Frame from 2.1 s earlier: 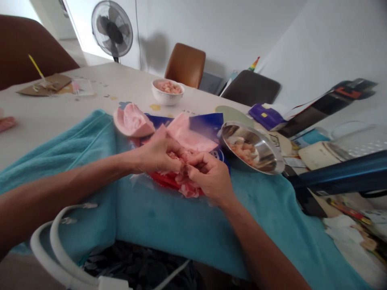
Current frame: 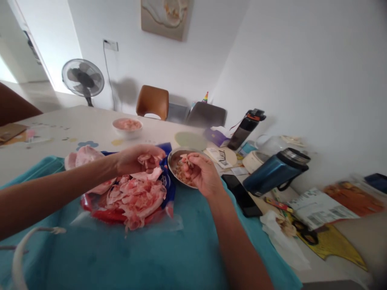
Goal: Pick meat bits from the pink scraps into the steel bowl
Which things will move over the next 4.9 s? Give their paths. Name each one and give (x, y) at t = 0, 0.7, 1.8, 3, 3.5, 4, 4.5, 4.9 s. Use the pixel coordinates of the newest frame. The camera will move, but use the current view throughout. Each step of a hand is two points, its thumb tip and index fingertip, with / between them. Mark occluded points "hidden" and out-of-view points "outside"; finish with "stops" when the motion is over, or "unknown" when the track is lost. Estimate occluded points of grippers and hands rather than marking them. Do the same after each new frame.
small pink flesh piece: (186, 164) (202, 164) (203, 164) (200, 158) (201, 158) (202, 161) (199, 162) (191, 162)
left hand: (164, 155)/(161, 158) (191, 155)/(196, 151) (198, 159)/(201, 159) (194, 156)/(194, 158) (200, 156)/(198, 158) (200, 156)/(197, 158) (193, 156)/(190, 159) (194, 159)/(192, 164)
right hand: (189, 157)/(189, 159) (205, 156)/(205, 159) (201, 156)/(206, 158) (199, 159)/(198, 156) (201, 159)/(205, 155) (202, 161)/(198, 157) (200, 158)/(203, 157) (190, 160)/(193, 157)

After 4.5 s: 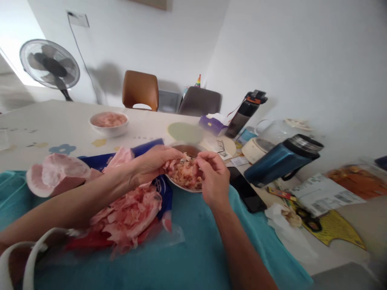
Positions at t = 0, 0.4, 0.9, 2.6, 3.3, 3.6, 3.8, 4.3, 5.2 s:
small pink flesh piece: (197, 164) (187, 165) (191, 163) (202, 167) (200, 166) (196, 163) (192, 159) (190, 160) (193, 158)
left hand: (188, 157)/(185, 162) (191, 160)/(188, 168) (190, 166)/(183, 169) unknown
right hand: (198, 158)/(201, 157) (186, 162)/(188, 158) (190, 164)/(191, 162) (203, 158)/(203, 163) (200, 157)/(200, 159) (198, 157)/(198, 159) (193, 159)/(194, 161) (190, 164)/(189, 155) (198, 160)/(197, 157)

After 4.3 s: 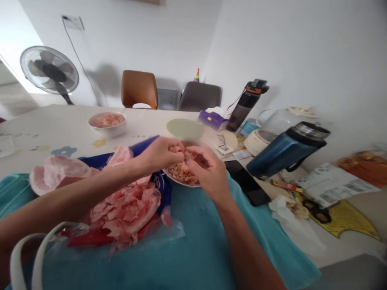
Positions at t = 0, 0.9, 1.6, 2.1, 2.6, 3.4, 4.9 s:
left hand: (183, 157)/(182, 158) (182, 154)/(181, 155) (187, 154)/(186, 155) (190, 155)/(188, 156) (181, 158)/(182, 160) (186, 162)/(183, 162) (92, 191)/(93, 192)
right hand: (186, 159)/(185, 149) (196, 154)/(194, 152) (191, 153)/(191, 151) (193, 157)/(188, 153) (188, 160)/(182, 156) (190, 161)/(191, 159) (172, 174)/(167, 180)

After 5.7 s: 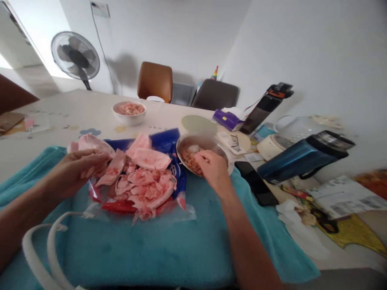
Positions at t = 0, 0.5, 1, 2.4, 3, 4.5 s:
right hand: (198, 155)/(193, 160) (182, 160)/(179, 163) (167, 163)/(163, 165) (138, 210)/(135, 207) (143, 174)/(135, 175) (146, 214)/(142, 208)

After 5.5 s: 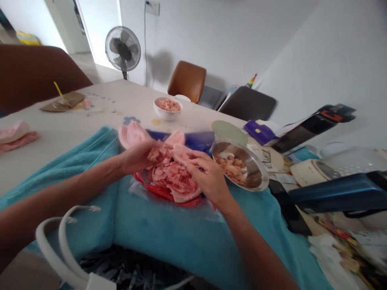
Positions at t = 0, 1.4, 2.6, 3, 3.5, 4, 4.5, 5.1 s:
ragged pink flesh clump: (158, 154) (185, 146) (189, 150) (194, 148) (192, 148) (191, 145) (189, 142) (189, 147)
large pale pink slice: (184, 155) hidden hidden (195, 158) stops
right hand: (188, 162)/(181, 164) (189, 146)/(188, 147) (197, 145)/(196, 148) (206, 138)/(204, 142) (197, 144)/(197, 144) (206, 140)/(206, 142) (236, 139)/(234, 140) (202, 143)/(197, 143)

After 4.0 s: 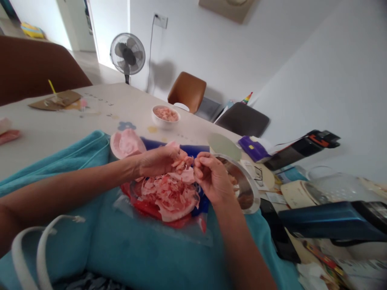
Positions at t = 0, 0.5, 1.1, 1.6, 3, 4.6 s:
left hand: (183, 161)/(182, 159) (182, 153)/(171, 155) (186, 157)/(180, 160) (183, 157)/(179, 158) (179, 153)/(179, 151) unknown
right hand: (199, 158)/(200, 159) (229, 158)/(227, 159) (195, 161)/(190, 160) (203, 158)/(203, 163) (233, 166)/(231, 170) (186, 164)/(187, 165)

